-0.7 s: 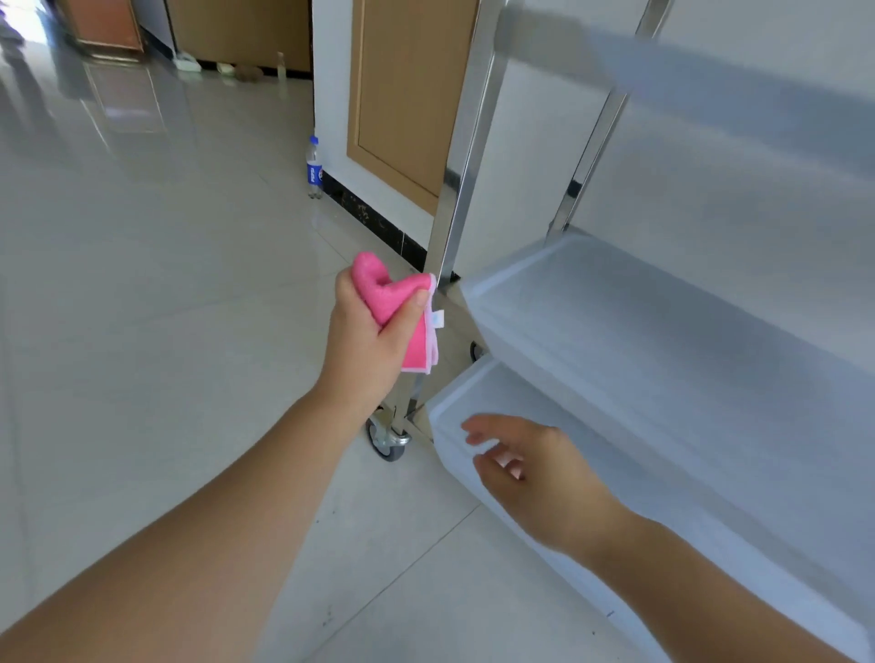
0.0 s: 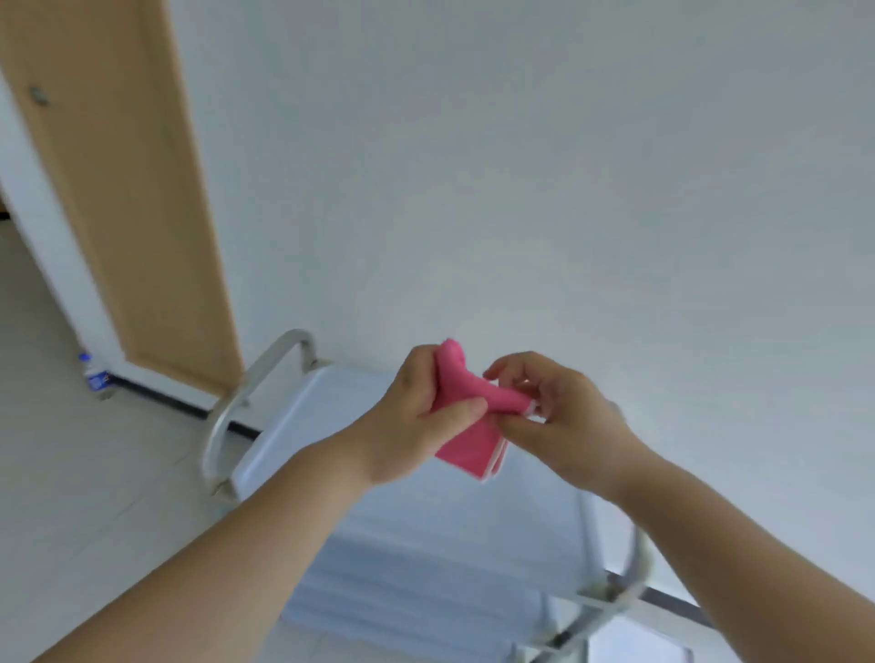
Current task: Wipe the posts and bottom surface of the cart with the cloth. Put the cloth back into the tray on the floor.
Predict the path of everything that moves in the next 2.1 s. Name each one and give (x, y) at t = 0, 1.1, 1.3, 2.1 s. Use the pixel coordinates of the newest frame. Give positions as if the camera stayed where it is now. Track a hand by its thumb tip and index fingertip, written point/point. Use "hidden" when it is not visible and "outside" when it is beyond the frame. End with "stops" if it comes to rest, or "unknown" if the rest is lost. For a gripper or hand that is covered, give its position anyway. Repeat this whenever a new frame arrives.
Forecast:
pink cloth: (474, 413) outside outside (654, 654)
left hand: (478, 400)/(463, 366) outside (820, 510)/(802, 489) (624, 648)/(625, 623)
right hand: (501, 422)/(495, 402) outside outside outside/(671, 643)

